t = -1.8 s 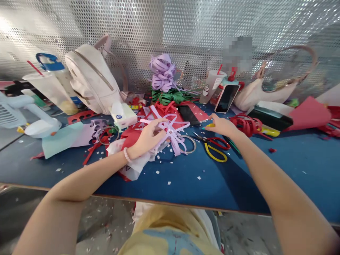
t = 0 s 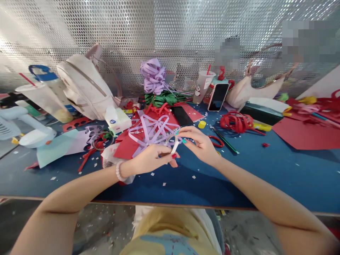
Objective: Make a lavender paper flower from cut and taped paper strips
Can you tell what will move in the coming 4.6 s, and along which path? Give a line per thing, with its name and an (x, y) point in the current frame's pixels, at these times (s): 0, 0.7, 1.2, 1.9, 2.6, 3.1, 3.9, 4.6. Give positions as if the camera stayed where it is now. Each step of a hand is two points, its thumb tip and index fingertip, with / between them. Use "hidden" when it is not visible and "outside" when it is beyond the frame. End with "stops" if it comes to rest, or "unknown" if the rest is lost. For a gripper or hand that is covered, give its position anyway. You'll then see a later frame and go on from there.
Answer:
thin white tape roll: (176, 143) (170, 147) (154, 129) (163, 141) (168, 148) (168, 148) (167, 147) (172, 149)
scissors with red and yellow handles: (214, 142) (214, 142) (206, 144) (198, 149) (196, 152) (195, 153) (193, 151) (202, 146)
left hand: (174, 156)/(177, 164) (170, 150)/(172, 149) (152, 128)/(152, 125) (166, 143)/(167, 139) (170, 150)/(174, 146) (170, 150)/(175, 148) (166, 151)/(173, 137) (167, 154)/(164, 150)
right hand: (183, 141)/(176, 139) (188, 148)/(182, 145) (213, 150)/(212, 146) (191, 160)/(185, 147) (190, 165)/(180, 153) (185, 166)/(182, 154) (184, 158)/(192, 149) (188, 148)/(198, 143)

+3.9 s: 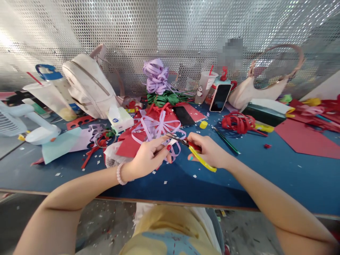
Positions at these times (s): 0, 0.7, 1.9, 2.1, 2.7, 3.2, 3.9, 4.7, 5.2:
lavender paper strip flower: (160, 129) (160, 129) (160, 129) (160, 129) (160, 129) (160, 129) (162, 135) (165, 135) (166, 135)
thin white tape roll: (169, 146) (174, 147) (181, 170) stops
scissors with red and yellow handles: (194, 149) (204, 145) (188, 148) (188, 149) (207, 141) (213, 144) stops
left hand: (168, 150)/(175, 136) (169, 152)/(166, 149) (166, 144)/(166, 146) (164, 143)/(165, 146) (157, 137)/(162, 126) (162, 152)/(177, 146) (156, 145)/(148, 149) (165, 148)/(158, 153) (169, 151)/(160, 156)
right hand: (186, 157)/(194, 148) (189, 146)/(200, 142) (182, 149)/(187, 144) (181, 149)/(187, 146) (205, 138)/(210, 141) (183, 145)/(180, 144) (184, 143)/(183, 146) (180, 146)/(180, 147) (176, 152)/(176, 154)

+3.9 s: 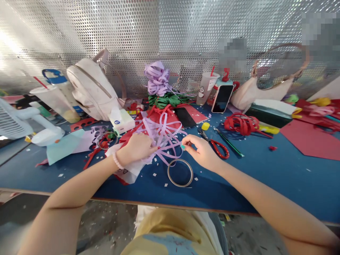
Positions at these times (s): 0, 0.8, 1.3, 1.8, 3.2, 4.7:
lavender paper strip flower: (163, 136) (165, 137) (166, 137) (167, 137) (167, 135) (168, 143)
thin white tape roll: (181, 173) (181, 173) (181, 173) (181, 173) (185, 150) (169, 135)
left hand: (157, 147)/(148, 150) (166, 150)/(159, 155) (169, 153)/(160, 157) (170, 153)/(166, 159) (159, 136)/(160, 128) (170, 147)/(172, 147)
right hand: (185, 145)/(184, 147) (181, 147)/(181, 149) (177, 153)/(176, 156) (178, 153)/(177, 155) (189, 142)/(191, 143) (191, 135)/(187, 137)

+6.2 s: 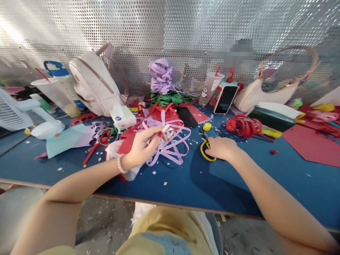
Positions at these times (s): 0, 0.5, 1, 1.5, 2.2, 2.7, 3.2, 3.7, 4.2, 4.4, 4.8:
thin white tape roll: (167, 132) (166, 133) (169, 140) (170, 143) (171, 144) (167, 144) (165, 142) (169, 135) (155, 123) (155, 123) (157, 125)
scissors with red and yellow handles: (209, 147) (213, 135) (194, 151) (193, 151) (193, 152) (193, 155) (192, 152) (198, 141) (188, 145) (186, 147) (185, 149)
left hand: (160, 135)/(169, 131) (162, 132)/(165, 135) (167, 138)/(170, 144) (167, 143)/(169, 151) (170, 142)/(167, 155) (165, 144)/(171, 149) (166, 141)/(165, 153) (165, 138)/(171, 129) (151, 128)/(158, 116) (155, 128)/(161, 124) (157, 130)/(163, 120)
right hand: (208, 149)/(210, 144) (208, 137)/(212, 130) (187, 162)/(189, 144) (187, 163)/(189, 144) (186, 164)/(188, 145) (185, 164)/(190, 148) (186, 158)/(190, 145) (191, 145)/(197, 136) (185, 148)/(190, 140) (184, 151)/(186, 141) (184, 153)/(184, 142)

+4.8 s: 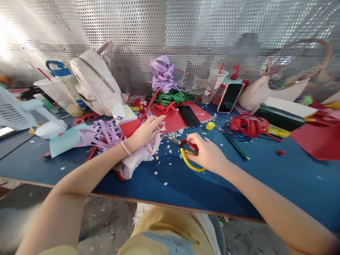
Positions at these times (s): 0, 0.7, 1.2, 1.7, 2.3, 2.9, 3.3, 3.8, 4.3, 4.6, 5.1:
lavender paper strip flower: (102, 135) (102, 135) (102, 135) (102, 135) (102, 135) (102, 135) (102, 135) (97, 140) (120, 129) (157, 120) (170, 120)
scissors with red and yellow handles: (188, 149) (189, 149) (187, 151) (186, 152) (187, 153) (192, 145) (190, 143) (194, 150) stops
left hand: (159, 130)/(165, 119) (169, 140)/(171, 140) (169, 142)/(170, 144) (168, 142)/(168, 145) (167, 143)/(167, 146) (167, 137)/(167, 138) (169, 138)/(170, 137) unknown
right hand: (186, 153)/(186, 142) (187, 154)/(186, 142) (184, 155)/(183, 144) (185, 157)/(181, 144) (184, 157)/(182, 146) (192, 147)/(191, 140) (187, 138)/(183, 137) (112, 150)/(112, 152) (134, 134)/(134, 134) (170, 129)/(170, 126) (178, 130)/(179, 128)

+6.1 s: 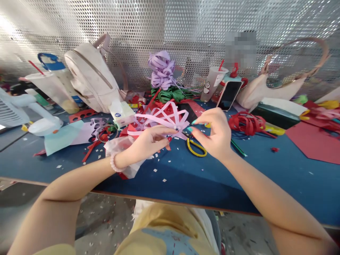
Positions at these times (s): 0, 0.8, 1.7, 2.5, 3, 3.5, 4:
lavender paper strip flower: (165, 123) (162, 124) (163, 125) (163, 127) (159, 129) stops
left hand: (168, 142)/(178, 134) (168, 140)/(178, 134) (170, 142)/(176, 136) (164, 140)/(173, 137) (174, 140)/(175, 143) (171, 133)/(172, 143) (171, 138)/(174, 143)
right hand: (190, 127)/(192, 126) (185, 133)/(185, 136) (180, 135)/(186, 138) (183, 138)/(186, 137) (183, 138)/(181, 125) (186, 137)/(175, 136) (182, 141)/(173, 136)

